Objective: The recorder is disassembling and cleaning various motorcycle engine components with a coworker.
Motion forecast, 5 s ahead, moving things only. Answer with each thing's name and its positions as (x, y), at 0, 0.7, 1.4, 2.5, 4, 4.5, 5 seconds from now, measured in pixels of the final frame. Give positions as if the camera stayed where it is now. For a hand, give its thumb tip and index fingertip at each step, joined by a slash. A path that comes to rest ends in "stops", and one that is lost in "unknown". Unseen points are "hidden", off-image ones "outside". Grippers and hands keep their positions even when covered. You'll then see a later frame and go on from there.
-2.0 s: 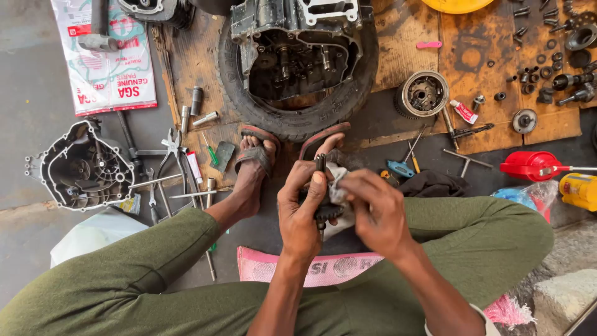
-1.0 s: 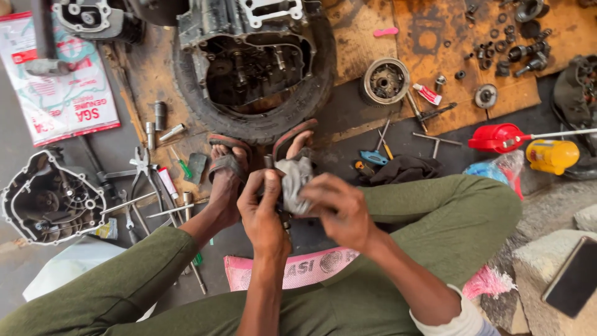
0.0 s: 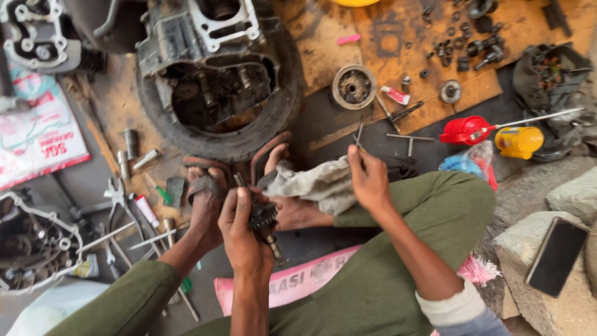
dark gear shaft: (260, 217) (374, 142) (361, 143) (393, 121) stops
grey cleaning rag: (315, 184) (341, 160) stops
left hand: (239, 191)/(256, 193) (353, 165)/(346, 151) (355, 168)/(354, 155) (373, 85)/(373, 89) (398, 84)/(395, 79) (396, 86)/(392, 83) (393, 92)/(392, 85)
right hand: (351, 151)/(354, 165) (419, 67)/(421, 67) (418, 53)/(418, 50) (398, 87)/(395, 83) (395, 86)/(401, 73) (396, 90)/(405, 74) (406, 96)/(422, 73)

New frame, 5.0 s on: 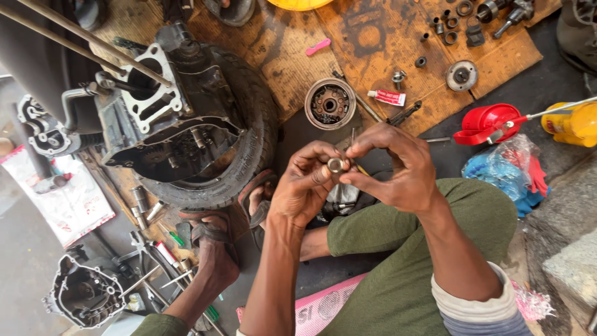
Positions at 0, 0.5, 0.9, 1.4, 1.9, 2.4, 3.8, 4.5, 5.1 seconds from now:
small metal washer: (335, 165) (347, 176) (351, 179) (359, 181) (360, 183) (359, 180) (361, 178) (355, 174) (353, 178)
left hand: (329, 171)/(334, 154) (346, 191)/(345, 172) (353, 194)/(350, 172) (362, 193)/(354, 173) (348, 190)/(355, 176) (357, 192)/(350, 172) (346, 191)/(345, 168) (360, 184)/(351, 166) (354, 184)/(345, 164)
right hand: (343, 178)/(357, 149) (350, 187)/(358, 165) (351, 189)/(358, 172) (358, 194)/(367, 173) (359, 196)/(368, 173) (360, 190)/(367, 168) (360, 193)/(365, 169) (358, 185)/(361, 161) (357, 187)/(356, 169)

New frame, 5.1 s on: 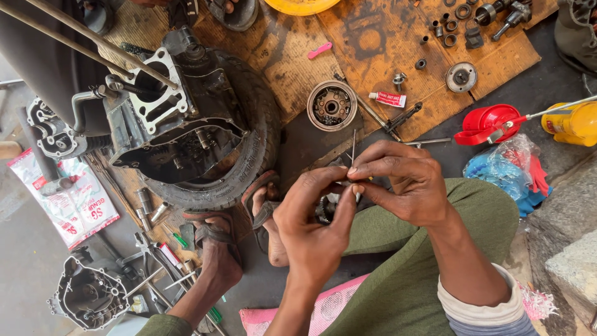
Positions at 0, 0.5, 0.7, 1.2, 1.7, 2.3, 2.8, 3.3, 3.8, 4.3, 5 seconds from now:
small metal washer: (352, 183) (355, 188) (357, 187) (357, 188) (353, 191) (355, 185) (441, 86) (434, 89) stops
long gear-shift shaft with black lever arm: (375, 115) (375, 115) (375, 115) (375, 115) (375, 115) (375, 115) (375, 115) (375, 115) (373, 120) (383, 158) (307, 232)
left hand: (353, 189)/(343, 170) (358, 201)/(351, 178) (358, 201)/(346, 177) (357, 200)/(340, 179) (353, 203)/(334, 183) (343, 195)/(332, 178) (314, 209)/(306, 204) (330, 219)/(325, 199) (341, 214)/(334, 199) (391, 145)/(380, 136) (303, 258)/(305, 263)
right hand: (356, 192)/(354, 175) (350, 205)/(354, 180) (351, 205)/(354, 181) (349, 207)/(353, 182) (349, 204)/(352, 185) (348, 193)/(347, 174) (433, 87)/(444, 80) (423, 125)/(429, 106) (398, 112)/(400, 108) (403, 149)/(395, 145) (434, 86)/(446, 64)

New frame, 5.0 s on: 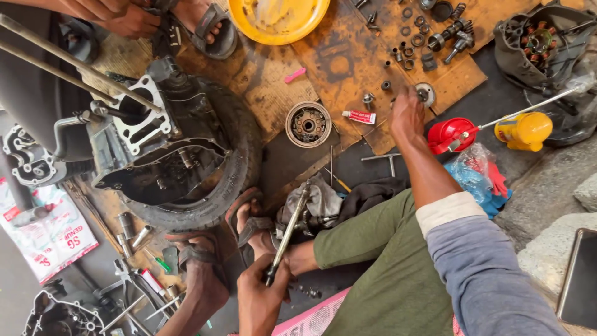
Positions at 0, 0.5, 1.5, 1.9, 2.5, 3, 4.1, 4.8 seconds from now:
small metal washer: hidden (395, 104) (316, 180) (318, 182) (391, 120) (387, 126) stops
long gear-shift shaft with black lever arm: (289, 230) (280, 236) (294, 232) (295, 232) (270, 236) (273, 223) (228, 236) (182, 233)
left hand: (287, 260)/(289, 266) (279, 266)/(285, 271) (278, 263)/(293, 275) (283, 264)/(294, 273) (267, 262)/(275, 277) (279, 266)/(274, 260) (258, 257)/(260, 258) (213, 229)/(221, 228)
right hand: (396, 105)/(404, 87) (403, 105)/(402, 99) (326, 181)/(323, 172) (326, 182)/(321, 173) (394, 112)/(395, 111) (313, 211)/(313, 206) (288, 294)/(271, 260) (215, 229)/(212, 222)

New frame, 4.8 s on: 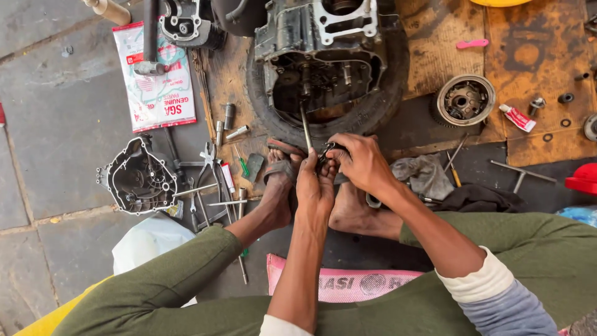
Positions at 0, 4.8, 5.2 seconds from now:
engine crankcase with long studs: (322, 51) (317, 30) (311, 32)
right hand: (332, 151)/(331, 143) outside outside

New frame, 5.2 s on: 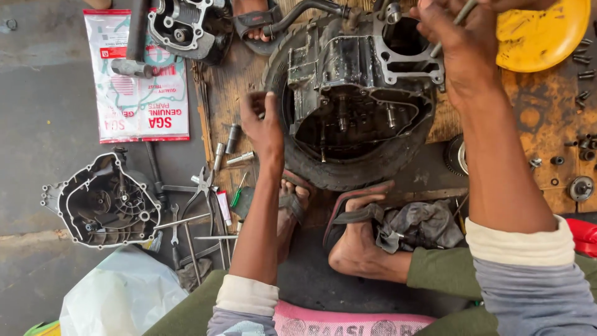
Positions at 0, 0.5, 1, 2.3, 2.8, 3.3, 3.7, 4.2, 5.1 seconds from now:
engine crankcase with long studs: (362, 84) (360, 82) (355, 80) (355, 147) (367, 156) (357, 121) (358, 122) (359, 121) (351, 119)
left hand: (270, 93)/(268, 97) (282, 69)/(284, 71) (283, 69)/(293, 68) (282, 143)/(270, 125) (315, 168)/(287, 150) (320, 157)/(291, 114) (331, 142)/(294, 115) (340, 132)/(298, 99) (307, 28)/(308, 20)
right hand: (420, 15)/outside outside/(434, 15) (490, 8)/(452, 43) (512, 132)/(469, 158) (479, 168)/(443, 179) (484, 155)/(459, 172) (496, 150)/(468, 170) (485, 152)/(466, 171) (484, 164)/(467, 175)

